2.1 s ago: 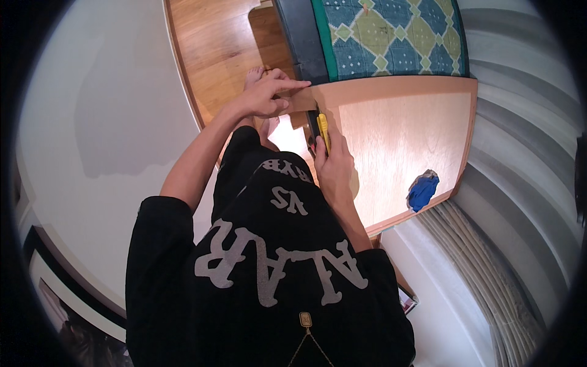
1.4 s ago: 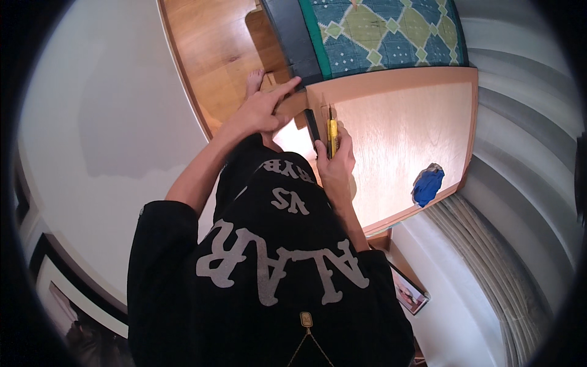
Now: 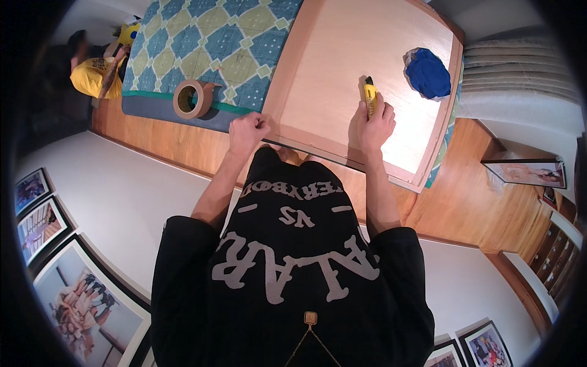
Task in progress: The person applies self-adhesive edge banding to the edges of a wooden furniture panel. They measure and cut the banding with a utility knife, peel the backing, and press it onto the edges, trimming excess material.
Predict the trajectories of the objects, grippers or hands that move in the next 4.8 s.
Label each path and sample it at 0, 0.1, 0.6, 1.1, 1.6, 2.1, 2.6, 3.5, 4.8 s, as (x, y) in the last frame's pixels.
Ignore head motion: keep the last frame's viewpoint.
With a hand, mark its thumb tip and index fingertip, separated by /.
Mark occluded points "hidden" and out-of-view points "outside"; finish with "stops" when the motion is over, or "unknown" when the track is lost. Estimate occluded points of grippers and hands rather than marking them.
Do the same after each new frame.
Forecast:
yellow utility knife: (370, 96) (370, 96) (371, 94) (372, 100) (371, 105) (373, 99) (370, 102) (291, 135) (324, 79)
left hand: (264, 123)/(258, 118) (267, 111)/(260, 108) (304, 22)/(296, 16) outside outside outside (265, 139)/(254, 134) (279, 136)/(258, 125) (256, 116)/(245, 109)
right hand: (363, 104)/(379, 94) (362, 103)/(378, 94) (363, 111)/(380, 101) (362, 119)/(380, 112) (361, 122)/(379, 116) (366, 118)/(383, 111) (371, 114)/(377, 99) (308, 137)/(310, 122) (339, 88)/(339, 72)

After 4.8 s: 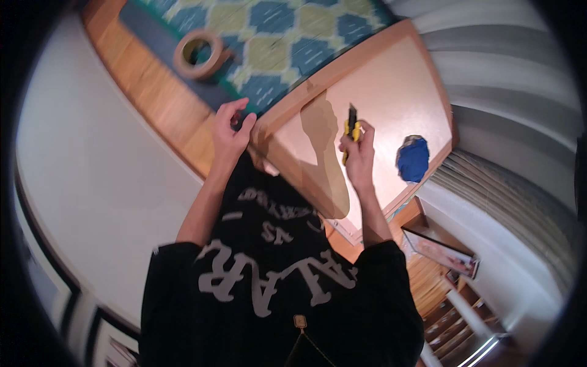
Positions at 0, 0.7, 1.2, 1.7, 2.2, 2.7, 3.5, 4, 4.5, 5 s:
yellow utility knife: (351, 133) (420, 44) (418, 42) (428, 55) (429, 107) stops
roll of brown tape: (201, 55) (201, 55) (201, 55) (201, 55) (201, 55) (214, 17) (222, 5) stops
blue and white cloth cap: (413, 159) (413, 159) (413, 159) (413, 159) (413, 159) (388, 144) (282, 47) (284, 54) (293, 43) (360, 6)
left hand: (254, 114)/(248, 100) (332, 70)/(326, 52) (331, 70)/(327, 52) (332, 69)/(326, 52) (314, 69)/(316, 35) (221, 20)/outside (303, 57)/(305, 51) (306, 76)/(314, 73) (325, 68)/(325, 68) (378, 33)/(381, 32)
right hand: (346, 136)/(353, 121) (416, 45)/(416, 39) (415, 46)/(415, 39) (425, 58)/(425, 48) (421, 119)/(435, 108) (387, 143)/(400, 134) (304, 120)/(311, 117) (319, 139)/(333, 140) (311, 139)/(329, 141) (308, 140)/(327, 142)

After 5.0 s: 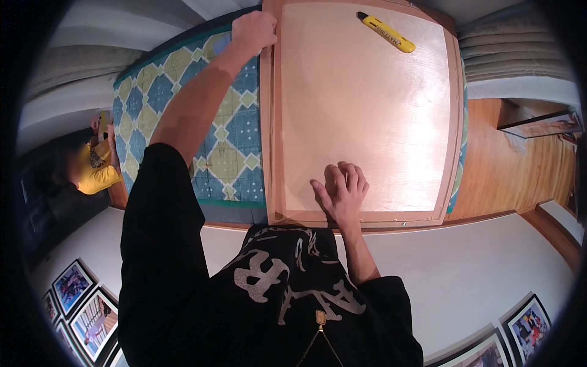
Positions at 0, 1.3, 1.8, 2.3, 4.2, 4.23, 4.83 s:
roll of brown tape: (169, 169) (169, 169) (169, 169) (169, 169) (182, 175) (185, 184) (235, 249)
blue and white cloth cap: (227, 42) (244, 215) (239, 158) (241, 19) (304, 91) stops
left hand: (267, 35)/(268, 31) (279, 203)/(278, 201) (279, 149)/(277, 146) (280, 3)/(279, 3) (184, 208)/(177, 149) (186, 218)/(179, 158) (231, 250)/(234, 247)
right hand: (315, 183)/(332, 168) (314, 173)/(334, 160) (312, 178)/(334, 161) (313, 185)/(333, 167) (214, 234)/(225, 218) (207, 237)/(217, 218) (217, 266)/(230, 258)

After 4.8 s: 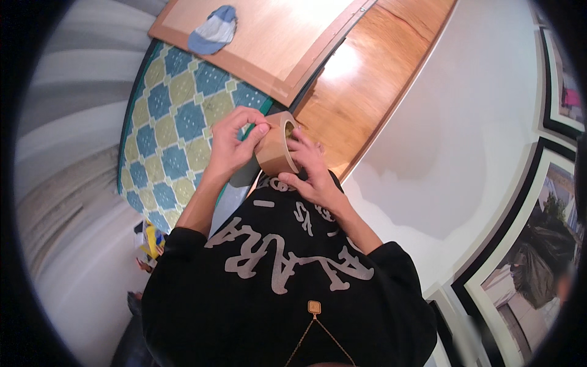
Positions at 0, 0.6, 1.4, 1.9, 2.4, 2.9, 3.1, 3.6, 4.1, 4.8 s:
roll of brown tape: (278, 144) (297, 117) (337, 32) (338, 32) (339, 30) (335, 32) (332, 33) (328, 41) (273, 113) (263, 138)
left hand: (263, 128)/(261, 123) (313, 75)/(313, 70) (354, 19)/(352, 16) (355, 19)/(350, 15) (354, 18)/(351, 15) (357, 20)/(357, 16) (358, 22)/(362, 15) (354, 26)/(358, 18) (355, 25)/(357, 16) (355, 23)/(357, 13)
right hand: (280, 176)/(283, 157) (276, 123)/(287, 122) (333, 25)/(333, 26) (332, 26)/(333, 28) (333, 25)/(333, 27) (327, 28)/(325, 31) (318, 33)/(323, 37) (311, 37)/(314, 52) (270, 100)/(271, 108) (262, 116)/(257, 109)

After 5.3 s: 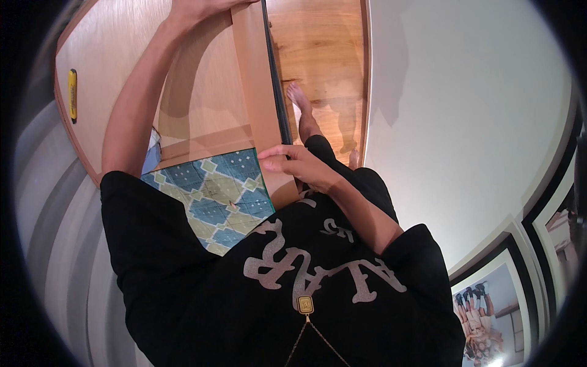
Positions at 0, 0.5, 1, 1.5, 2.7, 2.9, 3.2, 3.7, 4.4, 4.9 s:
yellow utility knife: (72, 95) (72, 95) (72, 95) (72, 95) (72, 95) (78, 86) (87, 73) (274, 139) (280, 138) (282, 135)
roll of brown tape: (283, 188) (283, 187) (280, 188) (281, 184) (283, 178) (281, 174) (290, 167) (287, 173) stops
left hand: outside (258, 28)/outside (266, 34)/outside (267, 34)/outside (264, 147)/(217, 110) (264, 147)/(230, 147) (274, 140)/(269, 146) (290, 156)/(266, 145) stops
right hand: (265, 164)/(259, 160) (266, 154)/(260, 158) (266, 160)/(258, 159) (268, 152)/(261, 153) (102, 80)/(87, 84) (91, 77)/(82, 80) (86, 72)/(90, 70) (304, 124)/(278, 118) (315, 127)/(286, 127) (317, 127)/(289, 126)

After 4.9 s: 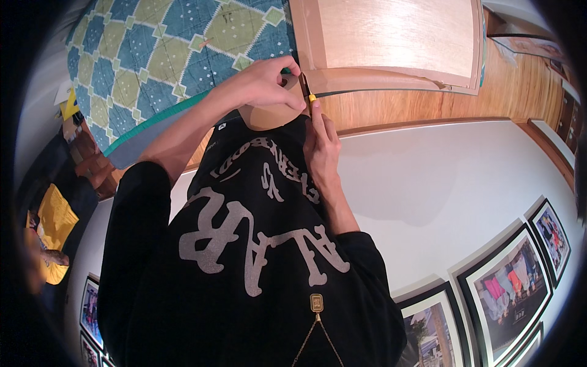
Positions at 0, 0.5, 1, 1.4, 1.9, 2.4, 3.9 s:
yellow utility knife: (311, 96) (310, 97) (311, 108) (314, 127) (398, 101) (444, 15) (452, 27)
roll of brown tape: (270, 108) (267, 107) (267, 107) (266, 107) (188, 69) (199, 42) (199, 42)
left hand: (297, 107)/(290, 75) (294, 107)/(292, 76) (293, 108)/(294, 75) (292, 108)/(294, 75) (225, 75)/(236, 27) (298, 93)/(277, 70) (295, 66)/(290, 68)
right hand: (311, 124)/(316, 101) (309, 126)/(314, 100) (309, 136)/(315, 111) (310, 150)/(322, 128) (383, 101)/(390, 98) (444, 28)/(451, 13) (418, 79)/(419, 77)

